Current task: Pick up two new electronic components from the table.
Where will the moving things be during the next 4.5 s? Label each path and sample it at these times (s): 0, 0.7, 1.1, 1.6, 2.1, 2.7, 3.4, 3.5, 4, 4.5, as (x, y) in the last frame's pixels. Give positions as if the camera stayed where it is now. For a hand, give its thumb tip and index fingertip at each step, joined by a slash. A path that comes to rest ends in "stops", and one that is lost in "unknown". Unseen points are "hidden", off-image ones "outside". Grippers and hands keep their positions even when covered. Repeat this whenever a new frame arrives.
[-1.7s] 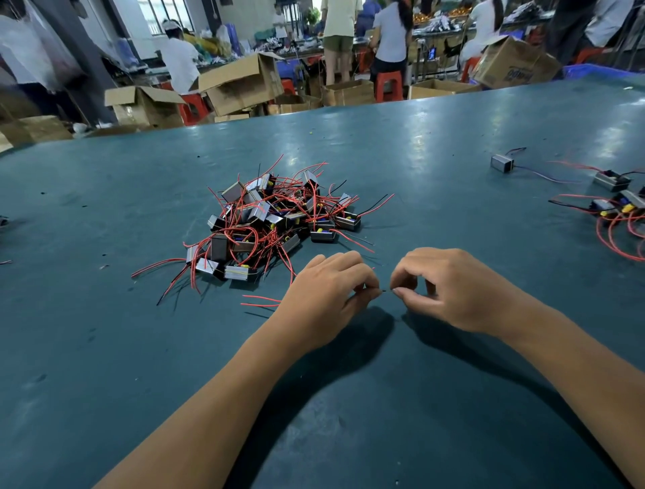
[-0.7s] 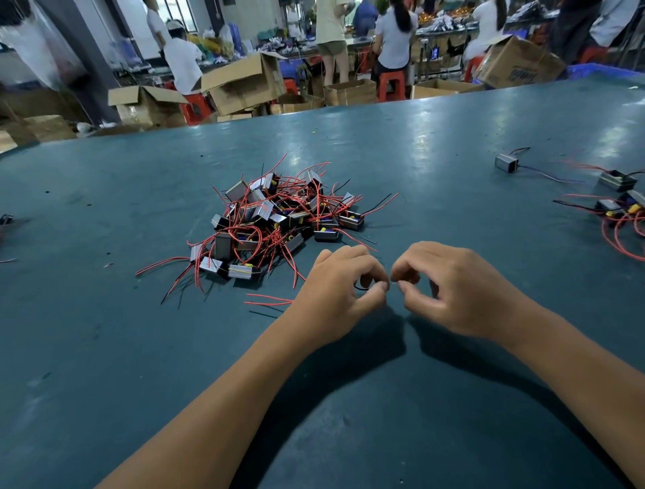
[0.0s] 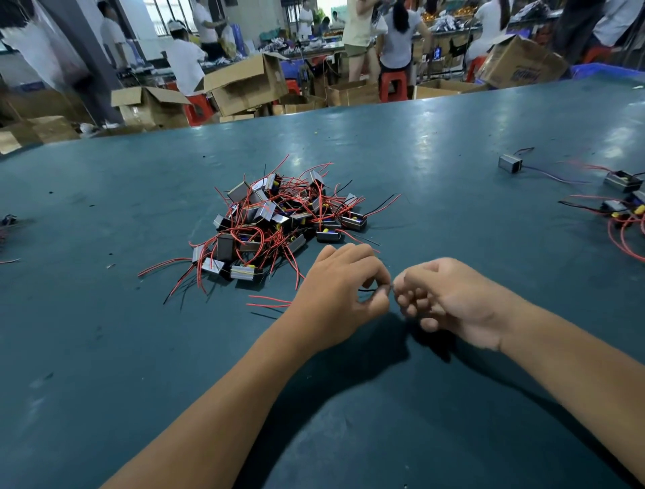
small black box component with red and black wires: (272, 302) (272, 300) (270, 298) (271, 298) (271, 298) (270, 298) (265, 302) (264, 302) (264, 302) (255, 307)
left hand: (384, 286)/(380, 287) (383, 287)/(384, 293) (379, 281)/(380, 287) (382, 285)/(381, 289) (379, 281)/(376, 290) (382, 287)/(377, 293) (377, 282)/(377, 292) (378, 281)/(376, 291) (379, 290)/(374, 297) (370, 283)/(369, 292)
right hand: (398, 287)/(402, 295) (399, 290)/(400, 293) (402, 278)/(396, 276) (395, 284)/(396, 291) (396, 287)/(395, 282) (393, 286)/(390, 289) (394, 280)/(397, 286) (394, 277)/(394, 283) (400, 291)/(397, 293) (384, 286)/(385, 285)

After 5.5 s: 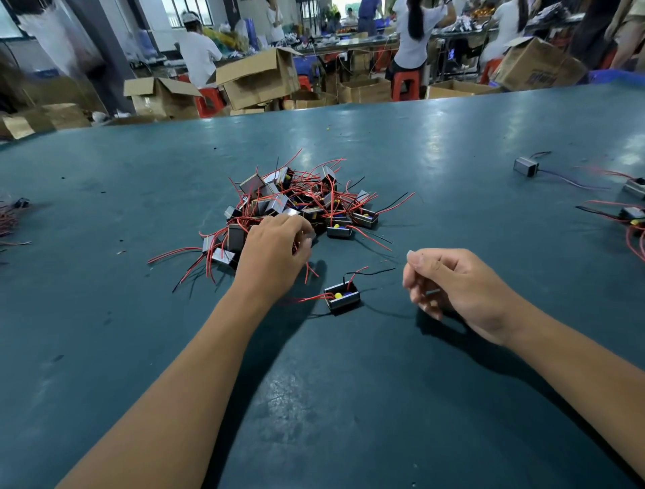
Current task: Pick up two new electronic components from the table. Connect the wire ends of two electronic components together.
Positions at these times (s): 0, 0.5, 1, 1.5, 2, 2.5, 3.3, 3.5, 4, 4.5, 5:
small black box component with red and black wires: (342, 296) (342, 296) (342, 296) (342, 296) (342, 296) (343, 294) (324, 281) (325, 280) (328, 283) (262, 275) (266, 277)
small black box component with red and black wires: (340, 232) (347, 230) (359, 176) (441, 193) (438, 232) (441, 277) (439, 270) (442, 270) (435, 278) (433, 286) (431, 293)
left hand: (307, 238)/(309, 233) (345, 233)/(349, 213) (368, 181)/(365, 155) (454, 174)/(421, 190) (434, 241)/(401, 251) (345, 303)/(345, 289) (324, 286)/(328, 277) (331, 285)/(330, 271) (338, 264)/(338, 254) (370, 263)/(368, 254) (376, 272)/(371, 265)
right hand: (408, 252)/(409, 286) (426, 231)/(419, 269) (435, 224)/(428, 258) (449, 218)/(457, 203) (423, 246)/(431, 229) (435, 253)/(449, 210) (412, 270)/(415, 261) (418, 271)/(419, 255) (433, 264)/(430, 268) (429, 268)/(433, 273) (430, 282)/(437, 284)

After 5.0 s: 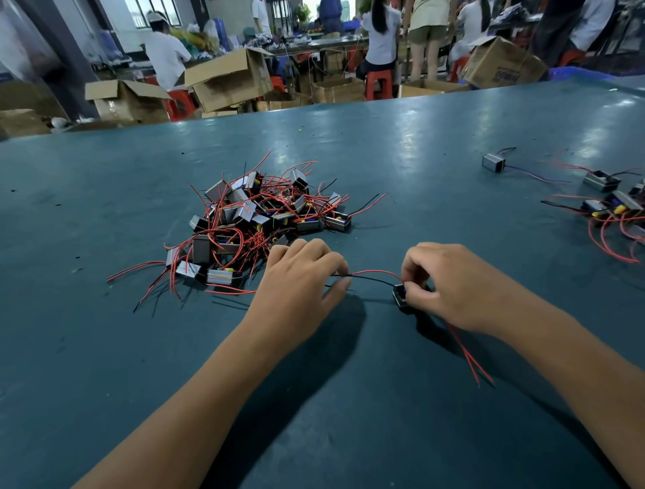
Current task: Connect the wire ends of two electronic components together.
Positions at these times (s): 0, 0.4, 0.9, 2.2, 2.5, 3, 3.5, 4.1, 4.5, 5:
small black box component with red and black wires: (232, 290) (234, 290) (236, 290) (298, 295) (295, 303) (298, 311) (298, 311) (306, 320) stops
small black box component with red and black wires: (403, 296) (408, 299) (411, 296) (418, 291) (425, 284) (433, 277) (433, 277) (353, 265) (357, 287) (353, 263)
left hand: (347, 278)/(342, 271) (353, 286)/(352, 259) (347, 278)/(351, 264) (304, 287)/(311, 274) (309, 302)/(308, 286) (303, 285)/(302, 293) (299, 288)/(298, 291) (343, 299)/(346, 286) (338, 285)/(337, 294) (337, 280)/(332, 289)
right hand: (402, 285)/(409, 286) (414, 299)/(414, 294) (432, 289)/(404, 297) (423, 303)/(430, 282) (431, 297)/(438, 279) (339, 297)/(338, 280) (350, 294)/(353, 292) (353, 289)/(351, 290) (361, 293)/(362, 283) (359, 277)/(362, 284)

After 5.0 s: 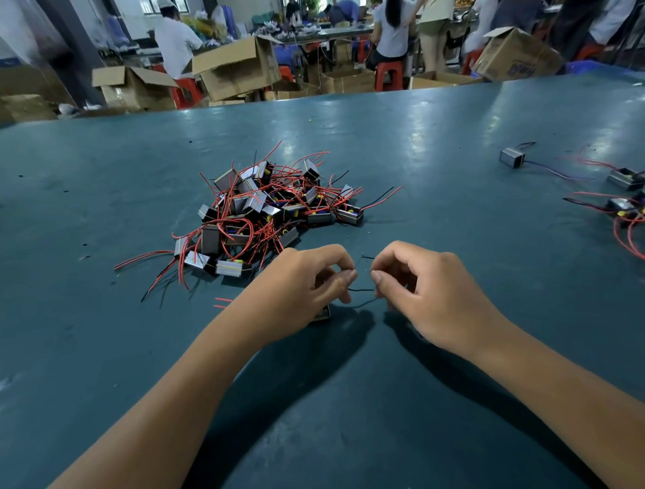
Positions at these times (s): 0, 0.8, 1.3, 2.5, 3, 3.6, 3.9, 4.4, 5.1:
small black box component with red and black wires: (369, 258) (366, 249) (369, 248) (366, 261) (364, 258) (370, 270) (369, 279) (373, 290) (375, 292)
left hand: (351, 275)/(346, 284) (366, 271)/(362, 286) (360, 276)/(362, 270) (363, 276)/(361, 277) (350, 265)/(355, 250) (352, 262)/(367, 248) (360, 273)/(371, 260) (359, 283)/(359, 282) (362, 270)/(362, 285)
right hand: (375, 273)/(378, 280) (366, 264)/(366, 269) (366, 266)/(371, 276) (362, 275)/(368, 283) (363, 274)/(371, 283) (363, 276)/(372, 286) (363, 288)/(367, 291) (366, 301)/(367, 305) (366, 301)/(372, 306)

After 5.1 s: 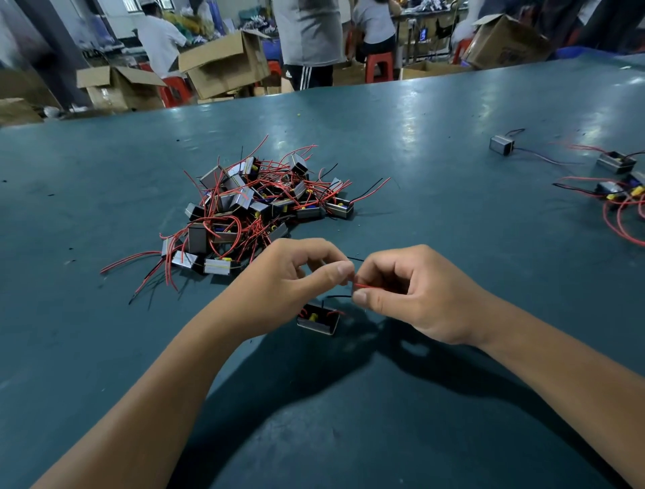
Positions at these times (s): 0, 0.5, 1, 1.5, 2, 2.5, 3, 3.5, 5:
small black box component with red and black wires: (365, 286) (365, 288) (368, 287) (361, 278) (367, 267) (367, 259) (364, 262) (359, 259) (355, 275)
left hand: (350, 264)/(351, 279) (348, 266)/(338, 284) (347, 273)/(347, 282) (352, 265)/(346, 269) (350, 263)/(349, 271) (357, 280)/(356, 269) (353, 266)/(353, 271) (355, 268)/(347, 267) (344, 266)/(349, 257)
right hand: (355, 296)/(361, 300) (353, 297)/(364, 304) (355, 296)/(366, 303) (356, 290)/(365, 298) (354, 277)/(363, 283) (357, 265)/(360, 274) (366, 253)/(361, 260) (360, 259)/(360, 265) (356, 261)/(361, 271)

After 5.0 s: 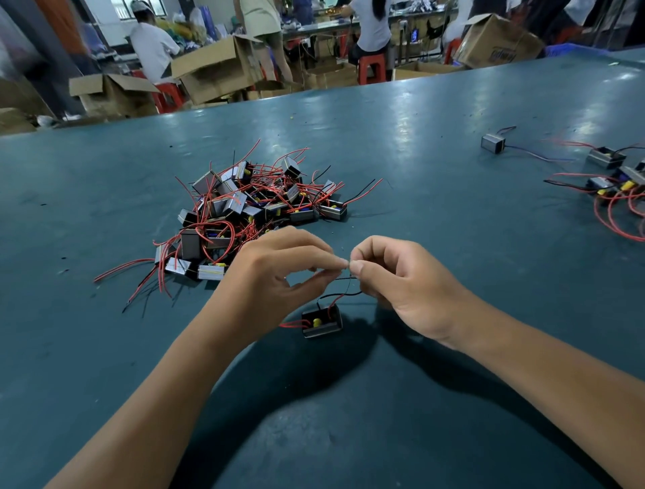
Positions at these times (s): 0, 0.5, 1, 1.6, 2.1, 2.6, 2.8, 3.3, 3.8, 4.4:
small black box component with red and black wires: (321, 322) (319, 331) (320, 329) (330, 324) (323, 331) (318, 337) (321, 336) (326, 333) stops
small black box component with red and black wires: (348, 277) (337, 294) (374, 274) (351, 273) (340, 283) (335, 290) (378, 274) (368, 277) (374, 268) (335, 291)
left hand: (336, 269)/(342, 260) (342, 268)/(340, 269) (346, 269)/(337, 282) (341, 280)/(350, 266) (340, 265)/(346, 264) (342, 271)/(338, 272) (345, 273)/(339, 276) (343, 268)/(338, 288) (326, 254)/(323, 253) (338, 265)/(338, 262)
right hand: (349, 263)/(353, 274) (346, 279)/(351, 289) (347, 276)/(355, 282) (353, 260)/(360, 271) (350, 272)/(353, 281) (344, 278)/(350, 287) (346, 275)/(354, 284) (349, 277)/(355, 280) (351, 268)/(358, 275) (349, 274)/(354, 280)

